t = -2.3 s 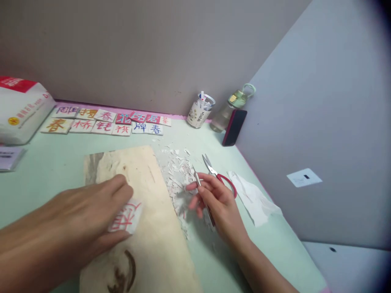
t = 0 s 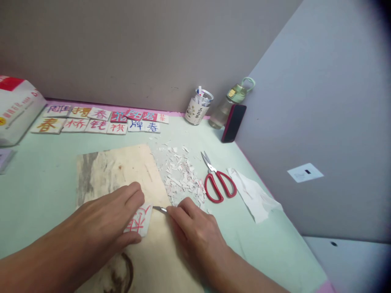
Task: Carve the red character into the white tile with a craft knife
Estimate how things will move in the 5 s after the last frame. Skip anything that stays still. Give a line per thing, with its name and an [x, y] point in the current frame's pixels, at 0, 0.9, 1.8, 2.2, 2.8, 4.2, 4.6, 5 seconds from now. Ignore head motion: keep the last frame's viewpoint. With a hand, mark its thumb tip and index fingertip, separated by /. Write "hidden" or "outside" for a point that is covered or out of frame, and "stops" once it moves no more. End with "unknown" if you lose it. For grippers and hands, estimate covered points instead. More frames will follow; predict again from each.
white tile with a red character: [137, 219] [148, 224] [152, 234] [149, 237] [142, 242] [131, 243] [132, 234] [133, 231]
silver craft knife: [175, 216] [179, 213] [174, 207] [176, 209] [188, 210] [213, 196] [199, 217] [186, 236]
left hand: [130, 226]/[139, 212] [144, 230]/[153, 216] [157, 236]/[159, 214] [155, 239]/[158, 214] [131, 254]/[156, 221] [195, 267]/[209, 269] [138, 239]/[130, 210] [135, 238]/[133, 209]
right hand: [182, 221]/[169, 224] [152, 236]/[165, 220] [171, 211]/[174, 223] [164, 220]/[168, 223] [182, 209]/[189, 219] [211, 196]/[201, 197] [201, 219]/[190, 219] [189, 235]/[174, 230]

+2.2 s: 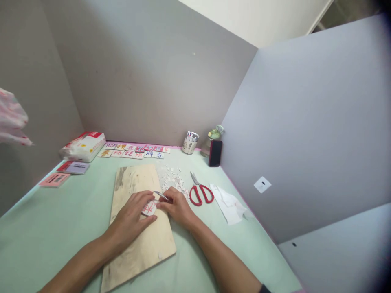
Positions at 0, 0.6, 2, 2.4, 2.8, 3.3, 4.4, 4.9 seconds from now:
white tile with a red character: [149, 208] [144, 214] [140, 205] stops
silver craft knife: [166, 199] [174, 202] [185, 186] [178, 200] [170, 211] stops
left hand: [152, 212]/[155, 199] [136, 227]/[153, 204] [172, 226]/[179, 226] [143, 212]/[141, 194] [141, 212]/[142, 196] stops
right hand: [158, 205]/[160, 206] [170, 201]/[173, 206] [182, 183]/[180, 189] [179, 201]/[173, 202] [171, 208]/[163, 210] stops

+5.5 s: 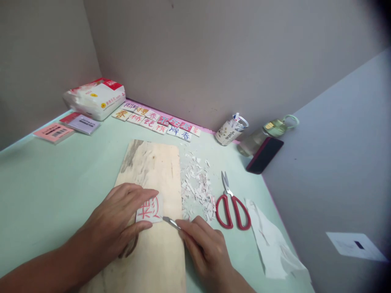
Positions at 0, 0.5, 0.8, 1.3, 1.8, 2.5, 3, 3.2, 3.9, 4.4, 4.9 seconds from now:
left hand: [149, 218]/[155, 195] [149, 217]/[156, 195] [150, 217]/[157, 196] [152, 215]/[155, 195] [150, 217]/[156, 194] [143, 215]/[154, 195] stops
right hand: [186, 232]/[176, 224] [184, 230]/[175, 222] [185, 230]/[175, 220] [185, 232]/[175, 219] [186, 230]/[175, 220] [184, 233]/[174, 220] [184, 234]/[172, 221] [184, 234]/[172, 221] [185, 226]/[175, 218] [183, 230]/[171, 220] [187, 225]/[176, 214]

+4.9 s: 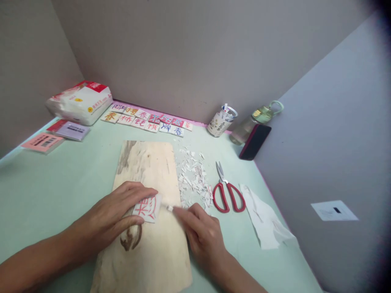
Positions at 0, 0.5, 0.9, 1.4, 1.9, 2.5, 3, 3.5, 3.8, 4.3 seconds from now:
white tile with a red character: [147, 208] [145, 210] [144, 218] [145, 213] [147, 208] [146, 209] stops
silver craft knife: [181, 214] [198, 202] [198, 205] [219, 192] [183, 215] [179, 218] [177, 221] [177, 223] [176, 225] [171, 232]
left hand: [142, 212]/[155, 194] [152, 217]/[153, 204] [154, 209]/[149, 218] [174, 203]/[188, 177] [139, 214]/[150, 195] [139, 212]/[153, 195] [139, 212]/[154, 195] [144, 216]/[154, 201] stops
right hand: [187, 214]/[175, 206] [198, 200]/[190, 196] [200, 207]/[192, 201] [220, 194]/[213, 193] [192, 216]/[177, 215] [185, 216]/[172, 218] [183, 220]/[169, 218] [180, 223]/[167, 220] [179, 222]/[167, 222] [175, 228]/[164, 228]

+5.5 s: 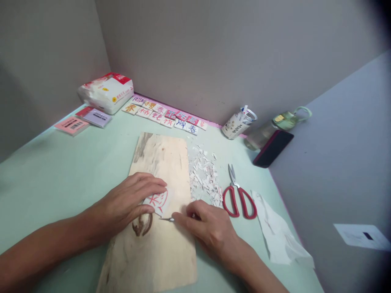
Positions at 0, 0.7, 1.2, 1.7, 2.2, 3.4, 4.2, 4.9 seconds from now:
silver craft knife: [181, 221] [173, 219] [187, 218] [195, 210] [189, 214] [189, 215] [188, 212] [190, 211]
left hand: [155, 205]/[166, 192] [154, 205]/[165, 191] [155, 206]/[165, 189] [159, 214]/[166, 217] [157, 222]/[169, 210] [155, 222]/[170, 210] stops
right hand: [185, 220]/[175, 217] [171, 214]/[165, 215] [186, 216]/[179, 220] [204, 220]/[191, 206] [195, 225]/[183, 211] [196, 223]/[184, 211] [194, 218]/[183, 207] [195, 217]/[184, 206]

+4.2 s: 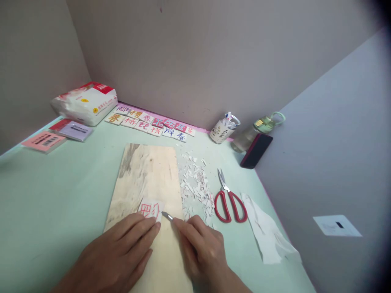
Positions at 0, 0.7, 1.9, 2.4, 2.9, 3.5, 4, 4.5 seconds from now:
white tile with a red character: [150, 212] [149, 212] [150, 211] [148, 221] [144, 217] [145, 217] stops
silver craft knife: [180, 226] [181, 224] [191, 209] [191, 211] [187, 218] [189, 222] stops
left hand: [143, 244]/[162, 228] [142, 244]/[161, 227] [144, 242]/[160, 229] [153, 232]/[153, 213] [141, 229]/[150, 214] [129, 233]/[157, 227] [135, 235]/[141, 232] [139, 234]/[144, 232]
right hand: [186, 232]/[174, 221] [186, 230]/[175, 220] [195, 211]/[186, 204] [193, 212]/[185, 208] [191, 218]/[182, 212] [195, 226]/[180, 214] [196, 225]/[180, 215] [193, 227]/[178, 218]

